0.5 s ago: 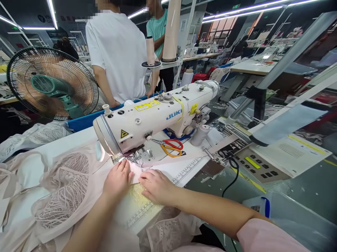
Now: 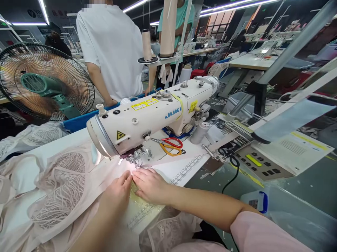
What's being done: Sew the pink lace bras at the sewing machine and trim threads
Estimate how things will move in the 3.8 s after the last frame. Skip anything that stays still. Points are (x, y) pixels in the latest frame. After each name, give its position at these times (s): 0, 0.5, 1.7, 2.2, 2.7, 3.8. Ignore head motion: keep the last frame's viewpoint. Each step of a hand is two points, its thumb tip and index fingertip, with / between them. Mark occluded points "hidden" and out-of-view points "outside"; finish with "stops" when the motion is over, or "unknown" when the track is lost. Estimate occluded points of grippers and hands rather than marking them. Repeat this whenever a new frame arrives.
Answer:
pink lace bra: (62, 206) (62, 200) (64, 206) (50, 234) (60, 212) (61, 199)
left hand: (127, 183)/(131, 176) (124, 181)/(129, 173) (111, 172)/(120, 165) (65, 226)/(70, 209) (49, 193)/(43, 209) (123, 177)/(124, 167)
right hand: (134, 193)/(131, 177) (135, 194)/(132, 179) (132, 207)/(130, 197) (142, 233)/(139, 232) (137, 175)/(137, 177) (133, 199)/(129, 183)

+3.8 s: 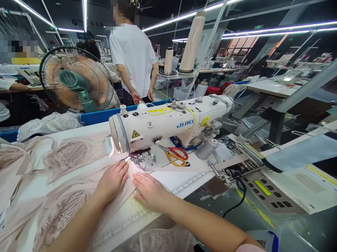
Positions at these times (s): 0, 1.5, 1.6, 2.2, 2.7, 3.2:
pink lace bra: (71, 181) (69, 180) (69, 180) (74, 175) (71, 171) (72, 170)
left hand: (126, 175)/(128, 165) (132, 174)/(132, 165) (132, 173)/(132, 164) (128, 182)/(135, 175) (123, 176)/(132, 172) (121, 170)/(130, 168)
right hand: (132, 198)/(131, 182) (140, 196)/(137, 193) (139, 196)/(136, 192) (133, 199)/(132, 177) stops

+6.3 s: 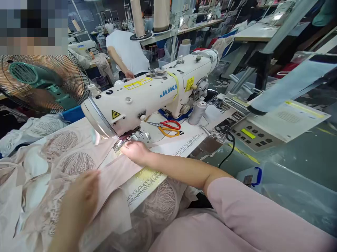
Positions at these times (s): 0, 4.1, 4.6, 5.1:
pink lace bra: (79, 200) hidden hidden (87, 182)

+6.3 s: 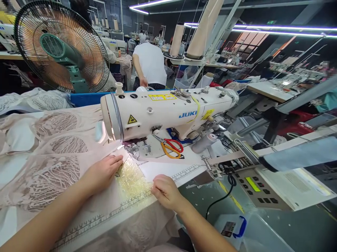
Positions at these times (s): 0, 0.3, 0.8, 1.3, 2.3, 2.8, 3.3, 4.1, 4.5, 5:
pink lace bra: (55, 189) (54, 190) (55, 190) (58, 186) (55, 163) (58, 182) (58, 178) (57, 173) (53, 179) (51, 173)
right hand: (152, 189)/(159, 195) (152, 189)/(160, 196) (152, 189)/(159, 196) (152, 189)/(160, 195) (106, 193)/(107, 187) (144, 177)/(141, 175) (117, 191)/(119, 185) (110, 197)/(106, 183) (125, 203)/(122, 184) (123, 194)/(122, 179)

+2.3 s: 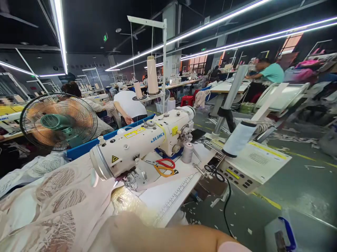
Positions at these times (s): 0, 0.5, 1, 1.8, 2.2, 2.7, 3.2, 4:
pink lace bra: (61, 224) (64, 245) (65, 239) (64, 233) (60, 240) (57, 234) (62, 232) (60, 225)
right hand: (115, 244)/(115, 236) (145, 207)/(142, 206) (124, 234)/(125, 227) (119, 245)/(113, 229) (134, 247)/(128, 225) (132, 237)/(127, 219) (132, 233)/(127, 216) (133, 231)/(129, 215)

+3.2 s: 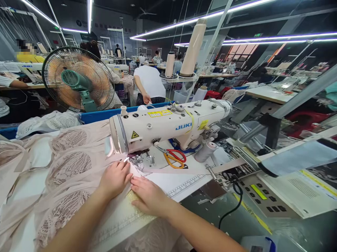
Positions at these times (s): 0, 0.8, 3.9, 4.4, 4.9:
pink lace bra: (71, 185) (70, 179) (72, 157) stops
pink lace bra: hidden hidden outside (82, 200) (70, 216)
left hand: (130, 173)/(130, 165) (129, 169)/(129, 163) outside unknown
right hand: (131, 204)/(129, 189) (133, 203)/(131, 188) outside (136, 189)/(137, 190) (125, 175)/(123, 175)

